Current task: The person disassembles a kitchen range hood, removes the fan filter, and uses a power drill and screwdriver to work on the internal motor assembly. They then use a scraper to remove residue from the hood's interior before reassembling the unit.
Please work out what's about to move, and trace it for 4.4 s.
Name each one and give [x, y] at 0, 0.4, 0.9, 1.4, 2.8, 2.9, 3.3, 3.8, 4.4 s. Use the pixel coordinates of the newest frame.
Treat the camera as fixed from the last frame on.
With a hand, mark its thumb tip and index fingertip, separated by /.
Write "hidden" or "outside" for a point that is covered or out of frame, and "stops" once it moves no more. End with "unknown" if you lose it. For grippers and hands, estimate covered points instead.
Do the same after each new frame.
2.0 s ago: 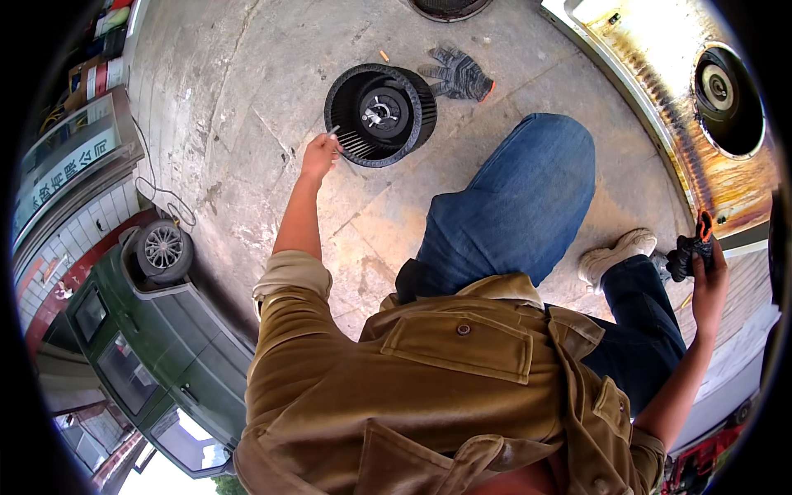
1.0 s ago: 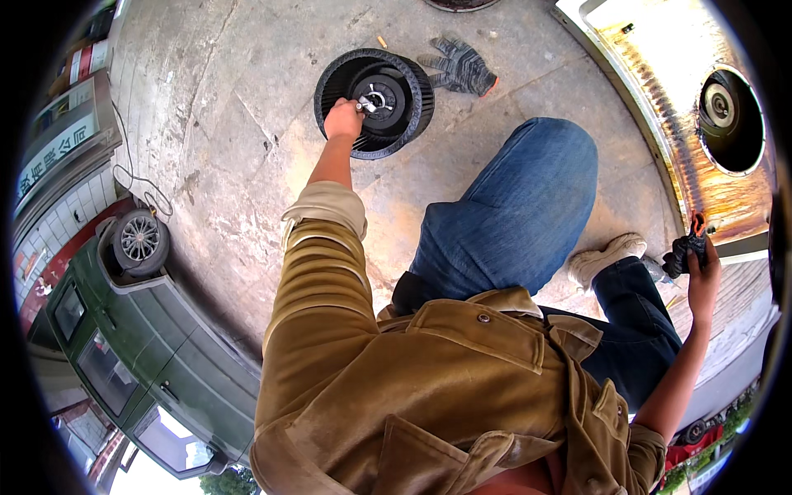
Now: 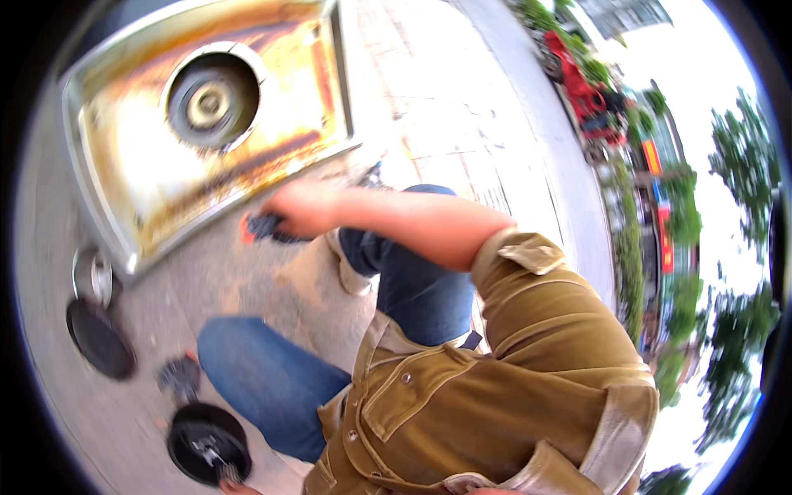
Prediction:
gray knit work glove with orange cuff: [266, 228] [267, 210] [303, 202] stops
left hand: [225, 482]/[218, 480] [223, 475]/[217, 472] [229, 477]/[225, 477] [227, 476]/[223, 477] [218, 479]/[215, 480] [224, 482]/[222, 482] [228, 477]/[224, 478] [235, 471]/[229, 472] [208, 479]/[209, 480]
right hand: [290, 232]/[282, 226] [295, 218]/[282, 212] [305, 197]/[289, 185] stops

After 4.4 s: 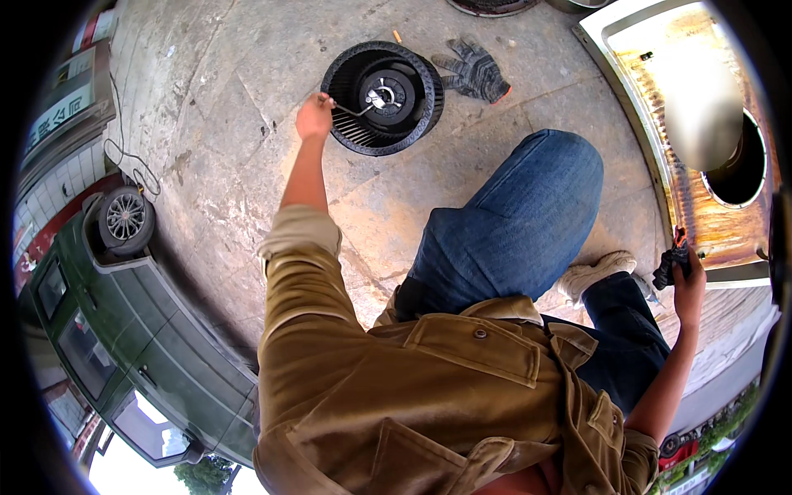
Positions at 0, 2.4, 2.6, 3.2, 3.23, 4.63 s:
gray knit work glove with orange cuff: [672, 260] [668, 247] [665, 250] [673, 264] [673, 269] [679, 278]
L-shaped metal wrench: [351, 111] hidden hidden hidden hidden [310, 130]
left hand: [330, 102]/[328, 102] [418, 90]/[414, 83] [412, 92]/[409, 85] [356, 110]/[354, 101] [362, 107]/[359, 98] [366, 95]/[354, 102]
right hand: [677, 263]/[685, 244] [666, 265]/[669, 250] [664, 266]/[667, 252] [673, 273]/[683, 253] [673, 276]/[684, 256] [683, 284]/[693, 265]

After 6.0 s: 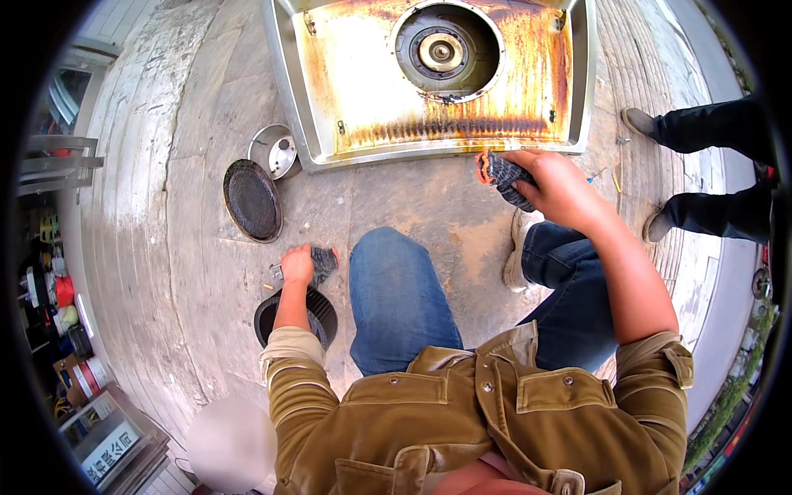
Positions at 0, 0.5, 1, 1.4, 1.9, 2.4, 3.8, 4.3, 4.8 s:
gray knit work glove with orange cuff: [505, 176] [510, 176] [573, 170] [449, 190] [396, 211] [375, 162] [436, 109] [435, 108] [422, 108]
teal and black cordless drill: [573, 202] [573, 202] [573, 202] [573, 202] [562, 205] [616, 182] [459, 86] stops
left hand: [306, 255]/[306, 252] [343, 271]/[335, 257] [429, 210]/[422, 168] [446, 184]/[452, 170] [392, 191]/[383, 197] [390, 138]/[374, 137] [441, 74]/[449, 77] [439, 74]/[448, 75] [433, 76]/[438, 79]
right hand: [524, 187]/[509, 161] [526, 185]/[513, 160] [573, 172]/[570, 161] [581, 189]/[574, 167] [556, 226]/[573, 214] [609, 193]/[618, 186] [476, 104]/[473, 82] [475, 105]/[472, 80] [472, 99]/[469, 78]

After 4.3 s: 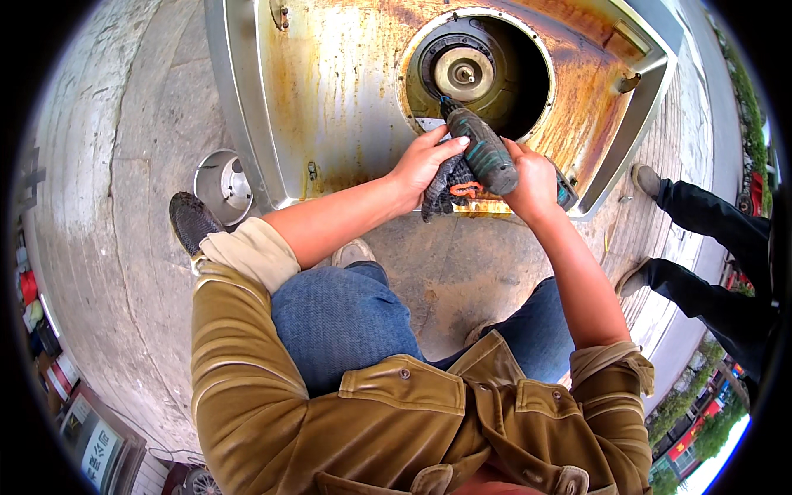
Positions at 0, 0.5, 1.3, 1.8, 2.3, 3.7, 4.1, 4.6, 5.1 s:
gray knit work glove with orange cuff: [447, 186] [430, 183] [455, 172] [409, 103] [432, 114] [448, 138] [458, 95] [471, 85] [471, 90]
teal and black cordless drill: [484, 151] [478, 151] [475, 153] [454, 131] [445, 131] [467, 117] [483, 87] [498, 71] [492, 77]
left hand: [467, 139]/[474, 133] [457, 140]/[459, 137] [475, 191]/[485, 146] [487, 139]/[496, 134] [500, 153]/[500, 151] [535, 181]/[527, 175] [539, 131]/[538, 124] [554, 116]/[557, 112] [555, 116]/[559, 112]
right hand: [497, 177]/[502, 142] [495, 172]/[499, 140] [494, 172]/[496, 151] [460, 160]/[466, 159] [459, 173]/[469, 163] [473, 174]/[481, 149] [487, 139]/[496, 124] unknown

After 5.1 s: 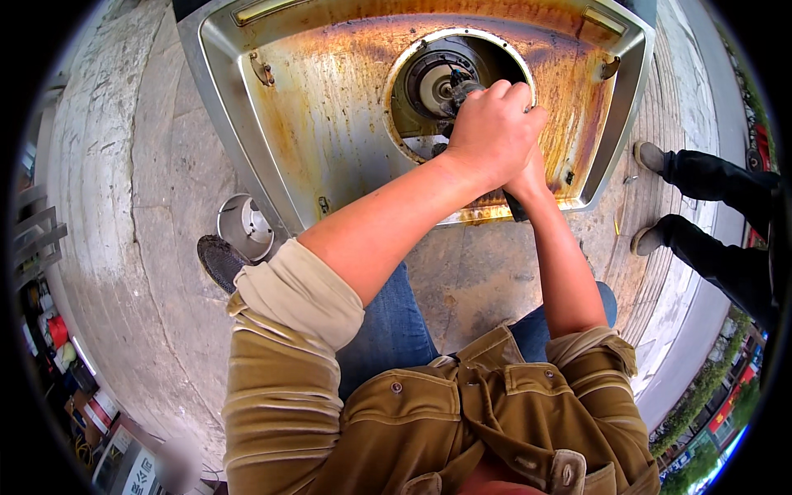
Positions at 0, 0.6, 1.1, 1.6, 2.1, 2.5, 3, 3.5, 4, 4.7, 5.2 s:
gray knit work glove with orange cuff: [447, 119] [451, 120] [451, 113] [454, 79] [448, 87] [454, 94] [510, 151] [512, 148] [509, 152] [504, 159] [503, 157]
teal and black cordless drill: [468, 98] [469, 92] [471, 81] [474, 71] [471, 79] [476, 85] [523, 134] [525, 131] [525, 133] [514, 146] [513, 145]
left hand: [529, 128]/[532, 124] [537, 116]/[536, 110] [537, 101]/[537, 98] [536, 95]/[541, 94] [529, 108]/[536, 106] [539, 117]/[540, 113] [579, 187]/[579, 184] [574, 179]/[580, 175] [571, 181]/[577, 177] [562, 190]/[566, 187] [558, 189]/[563, 185]
right hand: [483, 145]/[492, 129] [492, 129]/[495, 121] [503, 134]/[500, 111] [496, 129]/[498, 115] [488, 131]/[494, 124] [491, 134]/[501, 119] [527, 178]/[532, 168] [526, 174]/[532, 163] [526, 177]/[529, 169] [516, 189]/[518, 185] [515, 188]/[517, 186]

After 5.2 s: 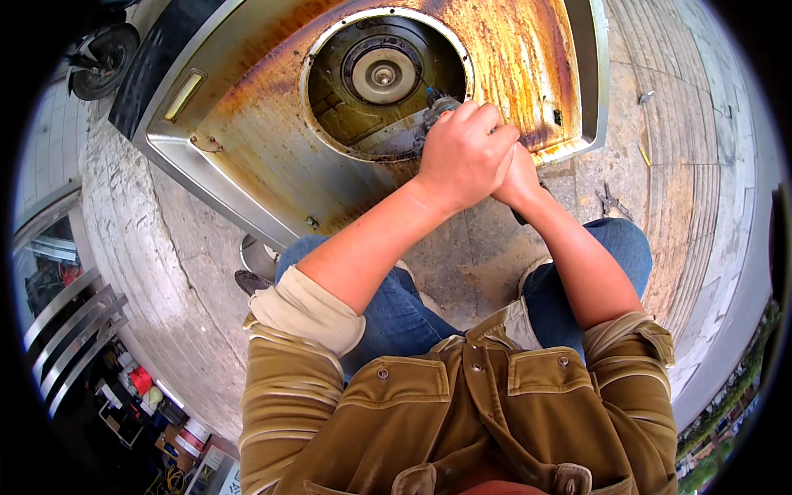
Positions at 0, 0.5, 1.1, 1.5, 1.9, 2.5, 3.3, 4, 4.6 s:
gray knit work glove with orange cuff: [421, 136] [422, 121] hidden hidden hidden [410, 117] [390, 134] [390, 131] [398, 131]
teal and black cordless drill: [445, 113] [446, 106] [440, 90] [441, 100] [443, 106] [442, 108] [432, 115] [440, 102] [438, 108]
left hand: [506, 146]/[510, 140] [503, 140]/[505, 136] [505, 135]/[516, 123] [473, 126]/[483, 117] [474, 116]/[487, 112] [473, 126]/[487, 126] [447, 137]/[457, 136] [463, 112]/[471, 112] [470, 125]/[477, 124]
right hand: [474, 155]/[481, 151] [473, 154]/[479, 149] [477, 162]/[484, 144] [464, 162]/[470, 147] [459, 167]/[463, 154] [459, 165]/[466, 157] [454, 170]/[461, 157] [437, 152]/[449, 142] [438, 168]/[451, 156]

